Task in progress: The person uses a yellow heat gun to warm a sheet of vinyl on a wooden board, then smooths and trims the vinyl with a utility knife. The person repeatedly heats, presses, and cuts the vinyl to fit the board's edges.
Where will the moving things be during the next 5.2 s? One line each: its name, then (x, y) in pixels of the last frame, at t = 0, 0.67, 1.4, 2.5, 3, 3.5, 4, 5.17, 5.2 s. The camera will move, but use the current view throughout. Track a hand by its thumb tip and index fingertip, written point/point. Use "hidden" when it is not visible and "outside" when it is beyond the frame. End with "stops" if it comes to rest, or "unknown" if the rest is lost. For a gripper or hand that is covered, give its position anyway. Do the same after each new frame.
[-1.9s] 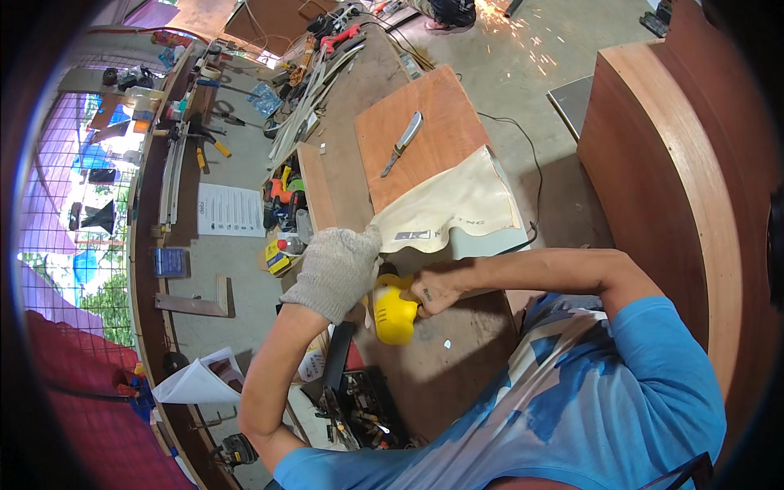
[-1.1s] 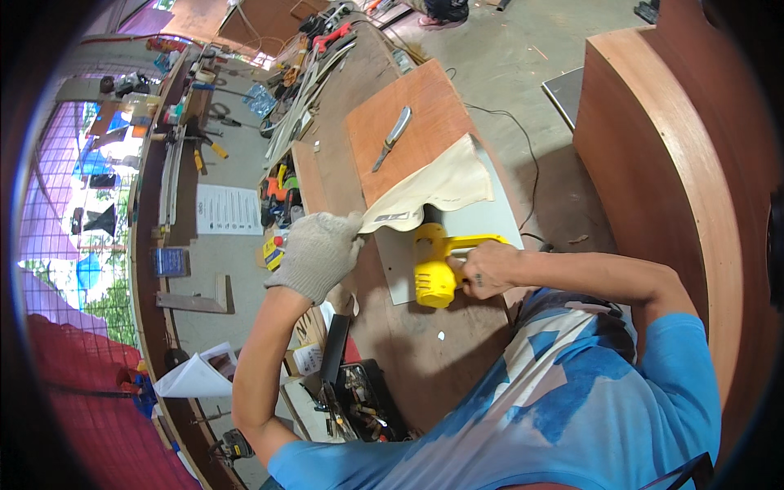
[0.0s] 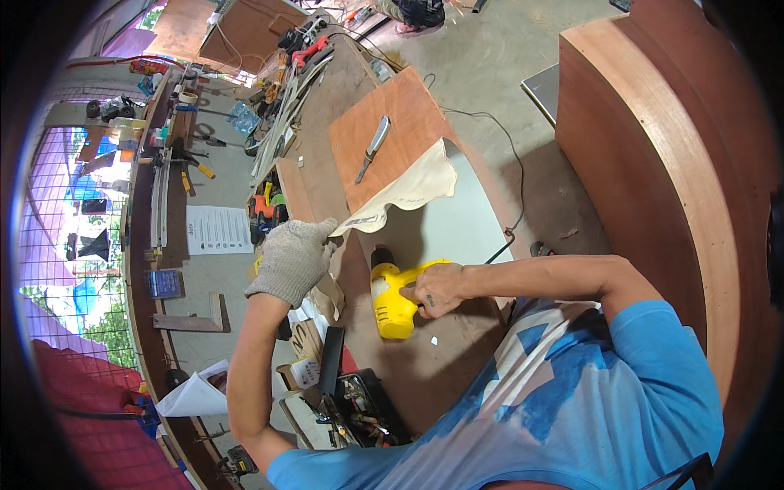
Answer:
yellow heat gun: (394, 298) (437, 276) (454, 303) (488, 244) (453, 252) (511, 245) (440, 262) (438, 250) (450, 239)
cream vinyl sheet: (405, 189) (411, 188) (408, 202) (405, 186) (402, 190) (394, 203) (388, 199) (382, 177) (385, 179)
left hand: (331, 243)/(326, 238) (337, 241)/(329, 238) (342, 265)/(340, 245) (337, 244)/(335, 231) (333, 249)/(333, 230) (327, 259)/(323, 241) (317, 244)/(316, 237) (327, 215)/(318, 210) (329, 216)/(321, 211)
right hand: (424, 311)/(420, 295) (471, 300)/(461, 278) (490, 309)/(477, 296) (531, 267)/(507, 244) (494, 268)/(473, 251) (558, 248)/(527, 238) (475, 257)/(454, 258) (468, 235)/(439, 228) (479, 224)/(454, 219)

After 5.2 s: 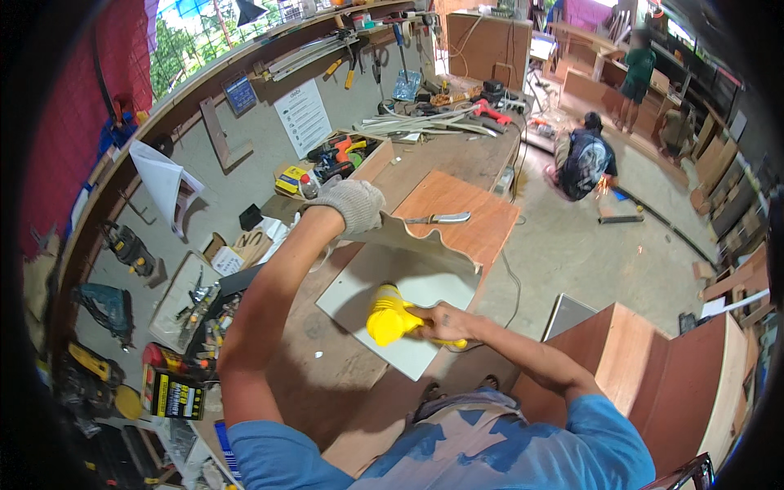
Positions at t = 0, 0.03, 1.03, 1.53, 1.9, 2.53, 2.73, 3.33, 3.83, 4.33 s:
yellow heat gun: (392, 318) (406, 323) (492, 160) (456, 168) stops
utility knife: (437, 219) (437, 219) (437, 219) (437, 219) (426, 226) (449, 245) (448, 240) (431, 229) (417, 244) (377, 220)
cream vinyl sheet: (423, 246) (423, 249) (398, 280) (402, 286) (393, 292) (378, 333) (382, 333) (376, 310) stops
left hand: (371, 221)/(371, 210) (371, 223)/(371, 213) (336, 296)/(348, 280) (345, 325)/(348, 298) (337, 320)/(335, 298) (319, 372)/(318, 355) (318, 391)/(318, 374) (435, 280)/(428, 279) (428, 287)/(419, 293) (425, 290)/(418, 296)
right hand: (417, 333)/(408, 309) (431, 337)/(422, 316) (519, 181)/(502, 155) (477, 185)/(465, 168) (449, 248)/(431, 231) (468, 260)/(451, 250) (469, 254)/(452, 246) (449, 237)/(428, 237) (434, 249)/(419, 254) (385, 225)/(375, 229)

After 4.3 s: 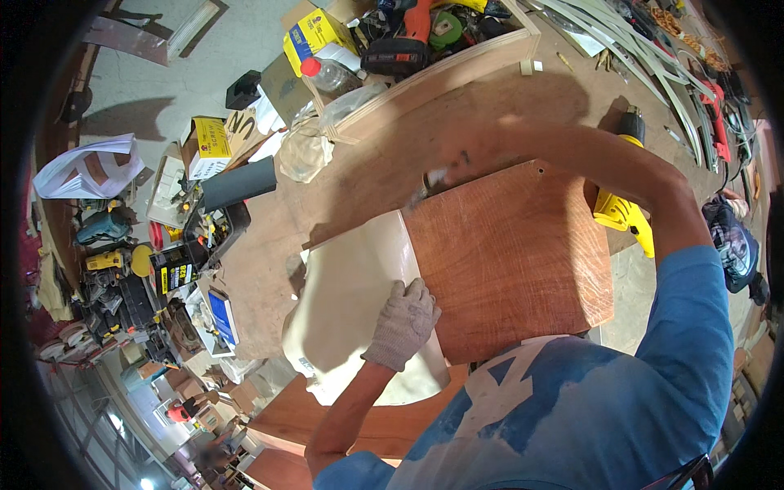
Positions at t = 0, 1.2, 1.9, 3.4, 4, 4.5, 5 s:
utility knife: (431, 181) (462, 240) (546, 218) (423, 382) (462, 355) (450, 243) (426, 233)
cream vinyl sheet: (358, 304) (359, 303) (358, 310) (358, 289) (367, 294) (371, 307) (376, 309)
left hand: (432, 310)/(422, 308) (427, 310)/(420, 307) (434, 296)/(430, 290) (382, 197)/(365, 178) (385, 199)/(358, 194) (378, 204)/(351, 213) (375, 209)/(349, 218)
right hand: (449, 179)/(432, 170) (480, 231)/(467, 222) (560, 227)/(550, 189) (422, 389)/(418, 361) (455, 364)/(450, 352) (452, 244)/(454, 229) (442, 247)/(446, 242)

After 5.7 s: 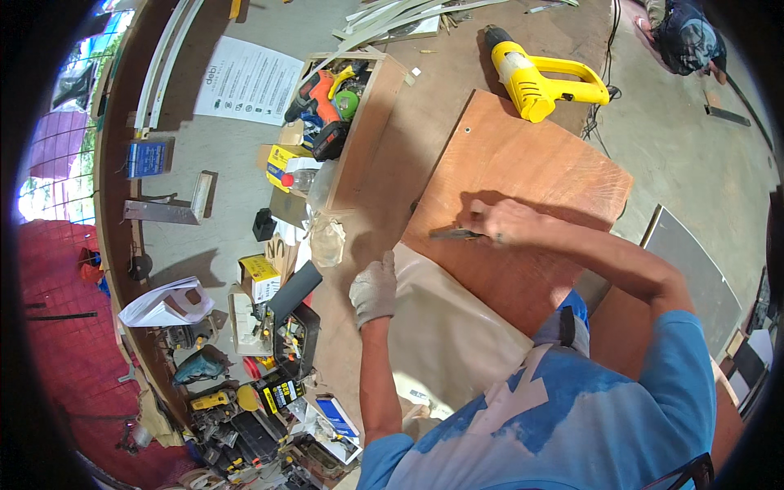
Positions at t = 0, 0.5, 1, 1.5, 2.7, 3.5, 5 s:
utility knife: (466, 233) (473, 264) (551, 236) (427, 242) (541, 261) (362, 331) (357, 342)
cream vinyl sheet: (443, 328) (440, 331) (441, 344) (443, 350) (444, 341) (448, 375) (431, 369)
left hand: (388, 254)/(381, 277) (386, 255)/(379, 273) (468, 288)/(464, 269) (450, 293)/(449, 279) (466, 297)/(466, 290) (319, 248)/(342, 207) (476, 283)/(467, 251)
right hand: (491, 241)/(473, 227) (500, 265)/(489, 259) (571, 268)/(561, 234) (450, 236)/(452, 237) (549, 285)/(549, 247) (413, 327)/(399, 318) (390, 362)/(385, 335)

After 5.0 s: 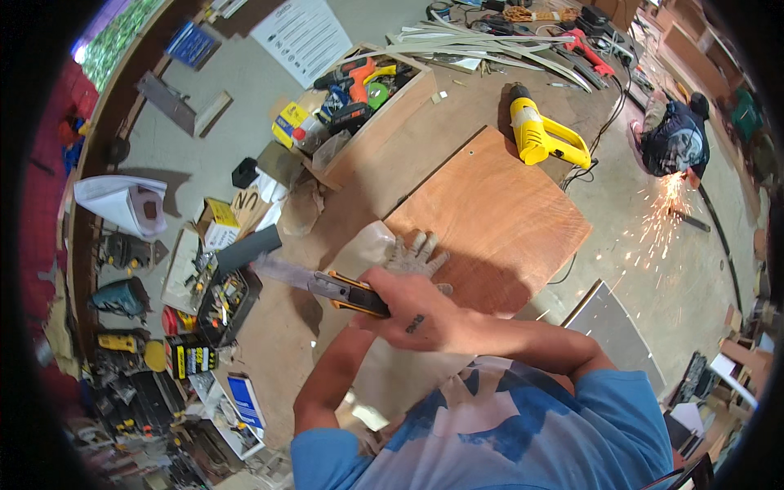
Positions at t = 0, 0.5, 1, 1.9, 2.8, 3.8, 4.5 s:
utility knife: (337, 289) (423, 226) (437, 268) (548, 295) (519, 258) (479, 208) (457, 239)
cream vinyl sheet: (394, 343) (401, 318) (404, 326) (418, 328) (378, 315) (386, 331) (382, 329)
left hand: (441, 283)/(441, 252) (427, 288)/(425, 281) (416, 292)/(417, 282) (450, 301)/(453, 277) (487, 328)/(481, 307) (432, 247)/(403, 259) (426, 279)/(385, 292)
right hand: (366, 319)/(368, 290) (437, 234)/(426, 223) (452, 277)/(448, 276) (548, 318)/(542, 305) (531, 269)/(522, 253) (499, 213)/(485, 201) (476, 214)/(451, 230)

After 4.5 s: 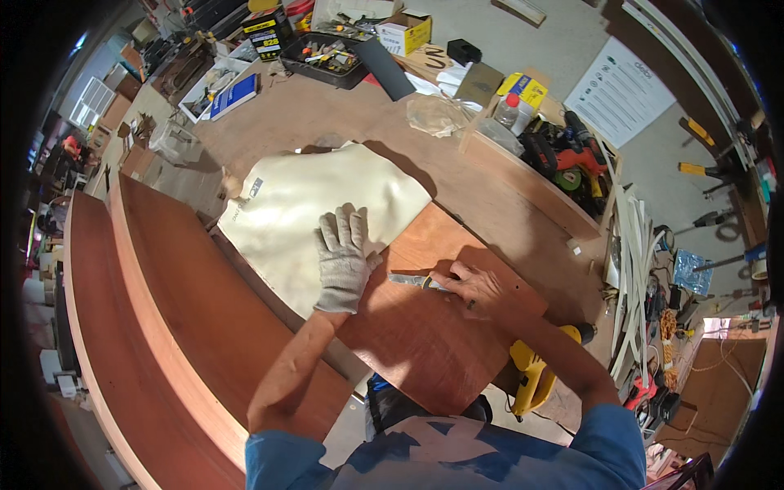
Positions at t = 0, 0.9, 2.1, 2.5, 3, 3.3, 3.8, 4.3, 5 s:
utility knife: (425, 282) (432, 239) (453, 238) (382, 276) (494, 241) (431, 305) (381, 294) (472, 222) (406, 340)
cream vinyl sheet: (316, 220) (315, 216) (322, 214) (320, 216) (323, 219) (329, 218) stops
left hand: (380, 256)/(359, 215) (373, 266)/(371, 210) (372, 265)/(367, 210) (366, 265)/(365, 211) (357, 242)/(381, 240) (362, 305)/(376, 285) (347, 284)/(346, 277) (348, 288)/(350, 281) (350, 295)/(352, 284)
right hand: (454, 298)/(434, 274) (446, 243)/(460, 231) (468, 258)/(467, 241) (420, 292)/(425, 277) (494, 252)/(511, 255) (449, 316)/(462, 308) (393, 303)/(407, 296) (474, 245)/(494, 235) (430, 355)/(439, 346)

